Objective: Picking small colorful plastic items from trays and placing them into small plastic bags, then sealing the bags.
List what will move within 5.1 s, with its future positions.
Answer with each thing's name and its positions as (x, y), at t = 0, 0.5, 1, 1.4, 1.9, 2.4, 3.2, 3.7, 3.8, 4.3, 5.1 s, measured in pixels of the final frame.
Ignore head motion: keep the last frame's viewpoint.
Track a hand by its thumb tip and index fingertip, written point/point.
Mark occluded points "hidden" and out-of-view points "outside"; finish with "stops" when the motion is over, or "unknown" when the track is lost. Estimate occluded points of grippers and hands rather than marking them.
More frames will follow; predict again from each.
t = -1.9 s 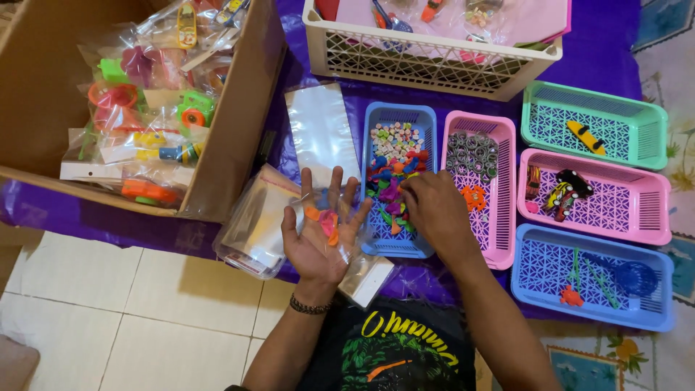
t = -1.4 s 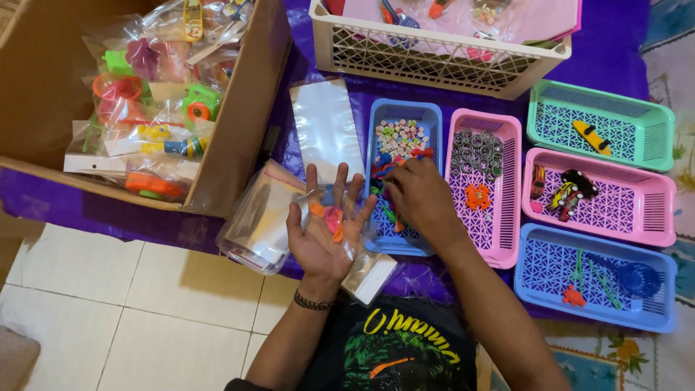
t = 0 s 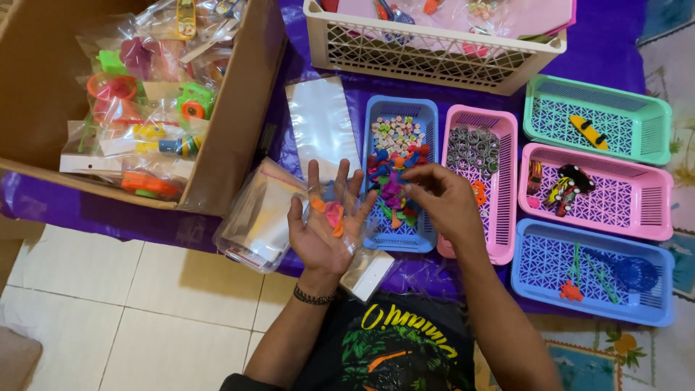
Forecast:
clear plastic bag of colorful toys: (332, 215) (352, 221) (376, 220) (378, 221) (380, 223) (380, 224) (379, 226) (380, 227) (379, 227) (380, 228) (373, 228)
left hand: (294, 199)/(311, 163) (320, 200)/(336, 163) (344, 199)/(362, 163) (345, 201)/(363, 166) (345, 204)/(365, 166) (345, 202)/(364, 165) (340, 203)/(360, 164) (341, 204)/(359, 166) (339, 203)/(357, 165) (344, 208)/(362, 166) (340, 191)/(368, 173)
right hand: (403, 194)/(404, 176) (406, 241)/(413, 227) (408, 233)/(389, 221) (398, 242)/(396, 239) (427, 243)/(397, 227) (425, 253)/(383, 233) (431, 254)/(388, 246) (422, 253)/(380, 240) (421, 253)/(380, 246) (425, 238)/(382, 212) (422, 239)/(399, 234)

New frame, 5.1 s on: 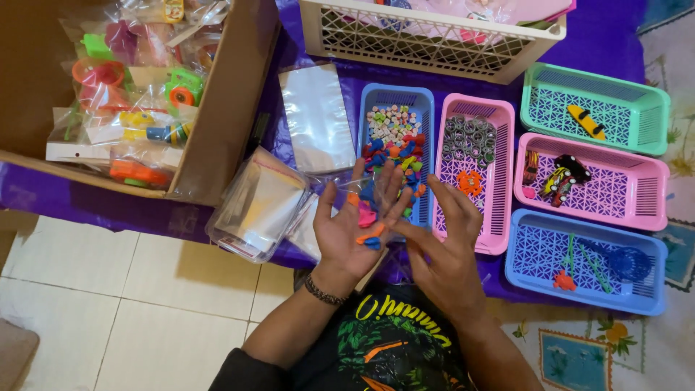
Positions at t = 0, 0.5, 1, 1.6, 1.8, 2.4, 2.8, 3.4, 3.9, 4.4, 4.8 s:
clear plastic bag of colorful toys: (367, 217) (378, 215) (409, 235) (429, 228) (426, 229) (428, 256) (427, 307) (431, 262) (436, 271) stops
small blue plastic toy: (371, 243) (386, 203) (403, 224) hidden hidden hidden hidden (412, 273) (417, 287) (408, 281) (408, 279)
left hand: (334, 180)/(362, 161) (332, 196)/(361, 175) (396, 229)/(396, 188) (409, 233)/(400, 210) (413, 238)/(405, 218) (424, 236)/(430, 215) (443, 287)/(448, 282) (427, 240)/(429, 227) (435, 266)/(441, 222) (435, 240)/(444, 243) (440, 250)/(448, 239)
right hand: (416, 229)/(393, 224) (436, 214)/(405, 230) (509, 212)/(477, 166) (448, 222)/(451, 220) (447, 224)/(448, 224) (447, 250)/(446, 238) (440, 273)/(439, 267) (454, 249)/(459, 231) (471, 245)/(467, 239) (461, 247)/(462, 245) (465, 242)/(461, 245)

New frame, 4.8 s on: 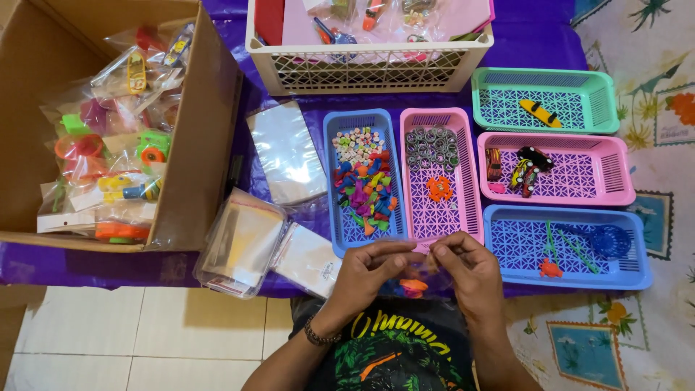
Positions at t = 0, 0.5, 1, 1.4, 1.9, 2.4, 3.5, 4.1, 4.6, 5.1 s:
clear plastic bag of colorful toys: (408, 278) (406, 279) (407, 282) (404, 282) (403, 287) (405, 292) (373, 268) (372, 270) stops
small blue plastic toy: (389, 291) (389, 289) (391, 293) (390, 295) (389, 298) (390, 304) (354, 272) (354, 274) stops
left hand: (407, 259)/(417, 247) (397, 248)/(405, 243) (406, 253)/(410, 248) (415, 257)/(412, 252) (406, 255)/(405, 237) (410, 262)/(409, 243) (353, 234)/(358, 228) (353, 238)/(361, 230) (357, 238)/(365, 234) (358, 240)/(366, 235)
right hand: (437, 247)/(434, 250) (446, 242)/(440, 244) (443, 245)/(439, 244) (408, 250)/(413, 222) (415, 241)/(414, 236) (411, 238)/(411, 241) (432, 280)/(421, 273) (448, 288)/(434, 275) (445, 306)/(445, 282) (462, 310)/(444, 294)

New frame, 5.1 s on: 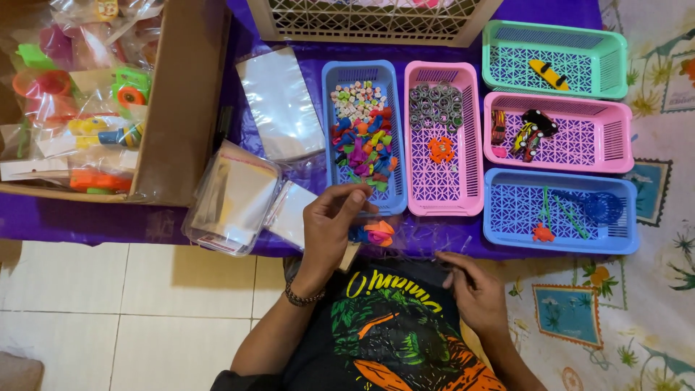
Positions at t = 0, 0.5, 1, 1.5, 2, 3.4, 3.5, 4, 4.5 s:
clear plastic bag of colorful toys: (377, 230) (378, 232) (378, 232) (378, 233) (381, 235) (383, 238) (383, 237) (385, 240) (391, 241)
small blue plastic toy: (357, 235) (359, 235) (359, 236) (360, 237) (363, 238) (367, 241) (367, 241) (369, 243) (376, 246)
left hand: (361, 195)/(368, 191) (365, 197)/(372, 192) (364, 198)/(372, 193) (366, 199)/(373, 193) (369, 200)/(376, 197) (375, 198)/(377, 193) (377, 198)/(379, 193) (380, 201)/(382, 196) (387, 204)/(388, 199)
right hand: (457, 271)/(441, 255) (500, 264)/(499, 268) (474, 260)/(493, 266) (451, 254)/(458, 260) (455, 267)/(463, 240) (449, 256)/(450, 231) (446, 260)/(449, 228) (455, 254)/(457, 206) (455, 255)/(440, 224)

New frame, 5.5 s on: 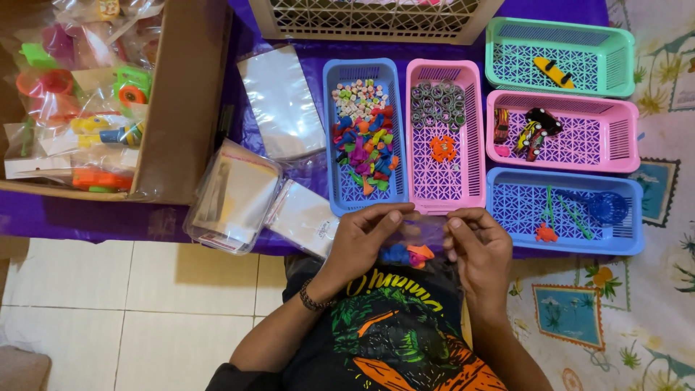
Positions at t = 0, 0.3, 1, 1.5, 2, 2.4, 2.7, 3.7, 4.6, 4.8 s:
clear plastic bag of colorful toys: (413, 243) (415, 249) (418, 250) (418, 251) (418, 246) (417, 247) (417, 242) (419, 248) (372, 259) (337, 237)
small blue plastic toy: (394, 254) (398, 260) (401, 261) (399, 260) (402, 256) (401, 256) (399, 250) (400, 259) (358, 278) (328, 247)
left hand: (404, 215)/(416, 205) (397, 207)/(411, 199) (394, 211)/(412, 201) (408, 228)/(407, 190) (412, 231)/(411, 191) (415, 230)/(410, 190) (409, 224)/(412, 198) (395, 234)/(404, 191) (344, 232)/(382, 218) (320, 247)/(327, 209)
right hand: (455, 220)/(453, 215) (452, 222)/(453, 215) (459, 216)/(456, 223) (465, 224)/(451, 229) (432, 231)/(446, 203) (442, 229)/(453, 205) (442, 225)/(452, 204) (454, 221)/(455, 205) (397, 220)/(397, 198) (358, 195)/(358, 171)

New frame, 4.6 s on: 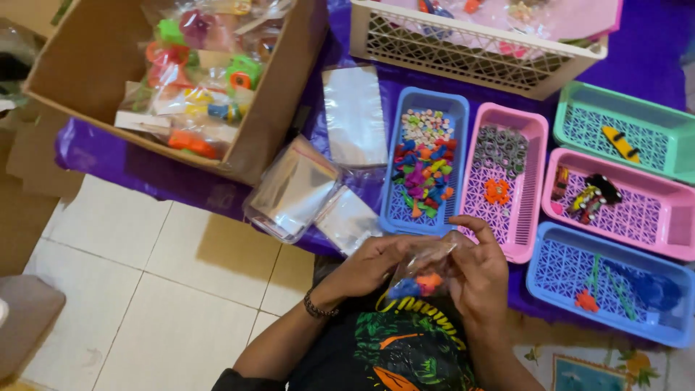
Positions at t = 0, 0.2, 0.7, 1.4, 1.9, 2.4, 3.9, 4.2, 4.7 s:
clear plastic bag of colorful toys: (420, 274) (391, 245) (274, 161) (208, 110) (211, 90) stops
small blue plastic toy: (404, 289) (381, 253) (264, 172) (228, 130) (204, 103) stops
empty clear plastic bag: hidden hidden hidden hidden (290, 177) (293, 179) (447, 242) (444, 242) (437, 242)
left hand: (405, 242)/(438, 236) (376, 251)/(384, 217) (265, 182)/(214, 144) (225, 164)/(191, 132) (309, 204)/(303, 192) (304, 195)/(301, 191) (431, 220)/(429, 215) (432, 220)/(434, 207) (426, 207)/(427, 205)
right hand: (454, 242)/(454, 221) (421, 210)/(426, 188) (295, 152)/(303, 109) (240, 109)/(176, 84) (361, 232)/(332, 216) (425, 279)/(413, 256) (470, 220)/(468, 198) (458, 220)/(457, 213) (469, 225)/(474, 217)

